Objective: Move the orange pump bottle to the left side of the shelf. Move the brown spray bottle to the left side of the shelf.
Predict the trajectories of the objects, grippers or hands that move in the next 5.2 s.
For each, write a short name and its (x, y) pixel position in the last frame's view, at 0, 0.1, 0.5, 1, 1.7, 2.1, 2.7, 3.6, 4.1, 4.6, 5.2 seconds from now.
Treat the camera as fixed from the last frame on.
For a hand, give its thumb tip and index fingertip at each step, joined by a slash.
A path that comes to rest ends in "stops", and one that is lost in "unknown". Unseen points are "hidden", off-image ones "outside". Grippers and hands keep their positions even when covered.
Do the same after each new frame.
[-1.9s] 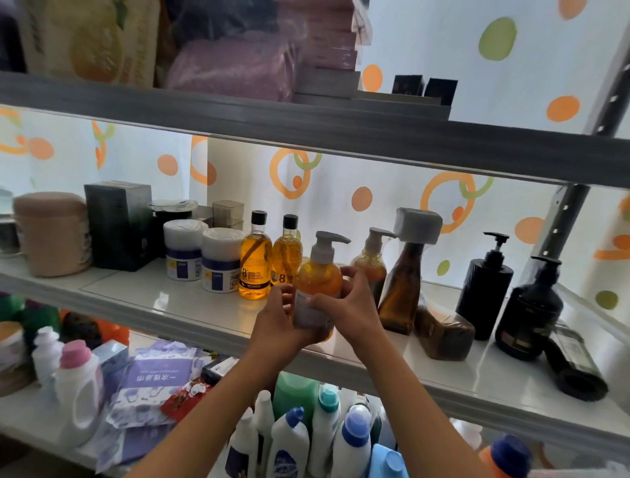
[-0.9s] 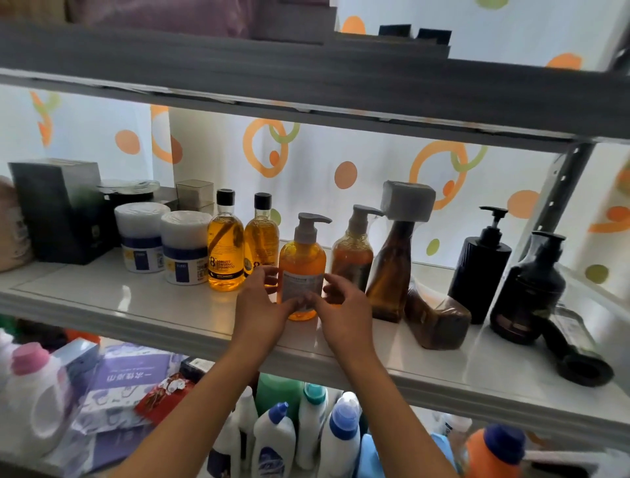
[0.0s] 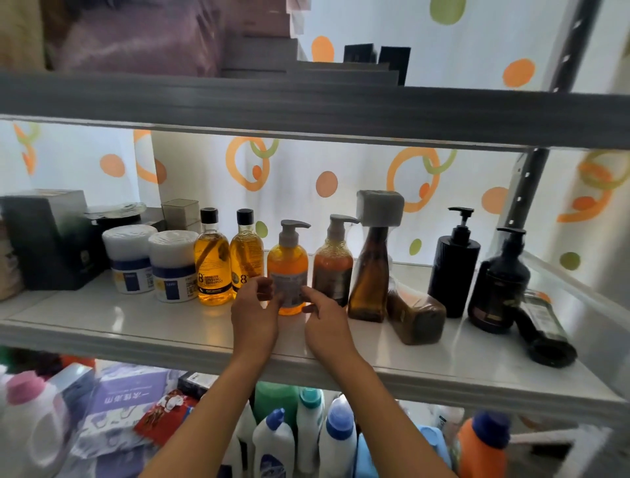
dark brown spray bottle with foam-wrapped head: (413, 311) (413, 311) (413, 311) (413, 311) (413, 311) (415, 317) (430, 292) (439, 262) (441, 274) (425, 282) (415, 266)
left hand: (282, 292)/(274, 281) (281, 292)/(281, 283) (320, 290)/(325, 281) (411, 282)/(418, 276) (428, 293)/(431, 287) (415, 292)/(401, 312) (430, 306)/(433, 308) (440, 328)/(427, 296) (430, 335)/(424, 307) (405, 333)/(414, 317) (396, 296)/(396, 295)
right hand: (315, 317)/(298, 285) (317, 314)/(300, 286) (365, 301)/(344, 289) (475, 321)/(444, 301) (451, 288)/(454, 290) (419, 295)/(431, 319) (438, 312)/(436, 309) (449, 321)/(456, 307) (434, 331)/(453, 299) (422, 329)/(436, 303) (411, 304)/(424, 295)

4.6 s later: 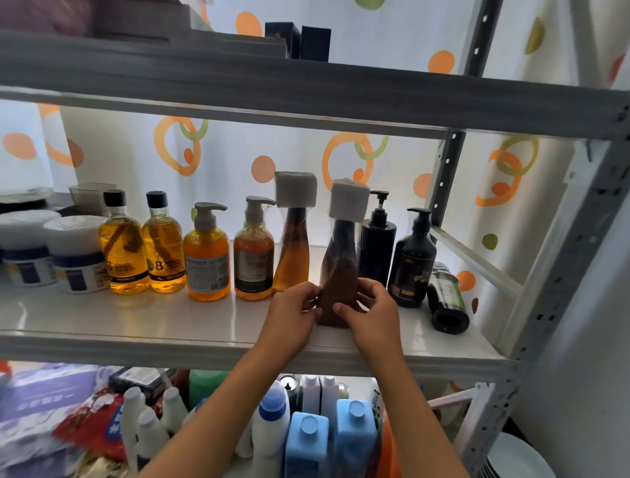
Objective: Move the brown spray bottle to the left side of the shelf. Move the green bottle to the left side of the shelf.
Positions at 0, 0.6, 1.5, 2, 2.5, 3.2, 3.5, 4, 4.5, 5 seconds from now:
dark brown spray bottle with foam-wrapped head: (342, 261) (335, 247) stops
dark green pump bottle with white label: (447, 300) (447, 300) (447, 300) (447, 300) (447, 300) (449, 300) (463, 288) (458, 220) (448, 242) (461, 282)
left hand: (319, 311)/(328, 295) (315, 276)/(316, 275) (320, 285)/(325, 280) (346, 281)/(350, 278) (429, 291)/(429, 288) (449, 310)/(438, 317) (458, 315)/(444, 289) (437, 279)/(436, 264) (426, 295)/(429, 296) (429, 327)/(435, 335)
right hand: (335, 306)/(351, 281) (331, 284)/(345, 275) (343, 275)/(349, 275) (381, 279)/(376, 267) (471, 290)/(463, 269) (453, 297)/(457, 313) (470, 300)/(462, 302) (456, 265)/(463, 245) (445, 286)/(455, 265) (430, 309)/(456, 311)

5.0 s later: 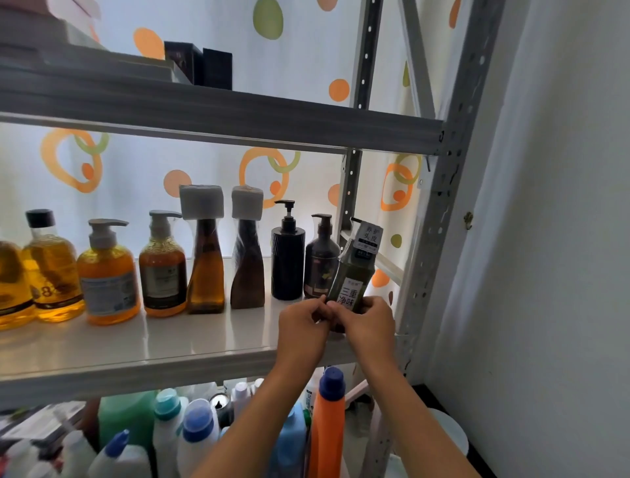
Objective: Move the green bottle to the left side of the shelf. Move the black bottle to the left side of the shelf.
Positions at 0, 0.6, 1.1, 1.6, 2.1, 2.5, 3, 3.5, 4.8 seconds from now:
dark green pump bottle with white label: (353, 274) (352, 273) (356, 263) (359, 260) (362, 259) (360, 256) (359, 261) stops
left hand: (331, 316)/(335, 322) (315, 298)/(321, 290) (309, 287)/(312, 278) (319, 288)/(319, 282) (316, 298)/(320, 283) (309, 293)/(317, 281) (276, 270)/(281, 250) (253, 272)/(260, 254) (156, 286)/(165, 268)
right hand: (330, 300)/(353, 299) (339, 298)/(353, 291) (346, 285)/(361, 281) (350, 284)/(363, 281) (348, 282)/(362, 277) (341, 272)/(348, 262) (279, 225)/(292, 221) (273, 233)/(290, 231) (188, 253)/(205, 243)

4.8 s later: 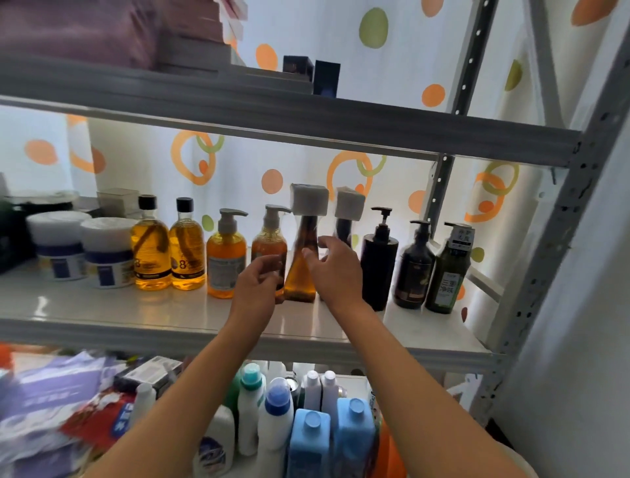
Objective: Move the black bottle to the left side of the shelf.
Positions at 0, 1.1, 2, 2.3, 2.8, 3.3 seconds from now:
left hand: (274, 271)/(281, 256) (212, 283)/(218, 260) (163, 265)/(159, 256) (163, 280)/(155, 267) (219, 281)/(219, 255) (247, 292)/(254, 260)
right hand: (303, 245)/(314, 238) (223, 285)/(223, 266) (168, 283)/(172, 255) (176, 281)/(179, 262) (240, 273)/(237, 257) (273, 284)/(271, 264)

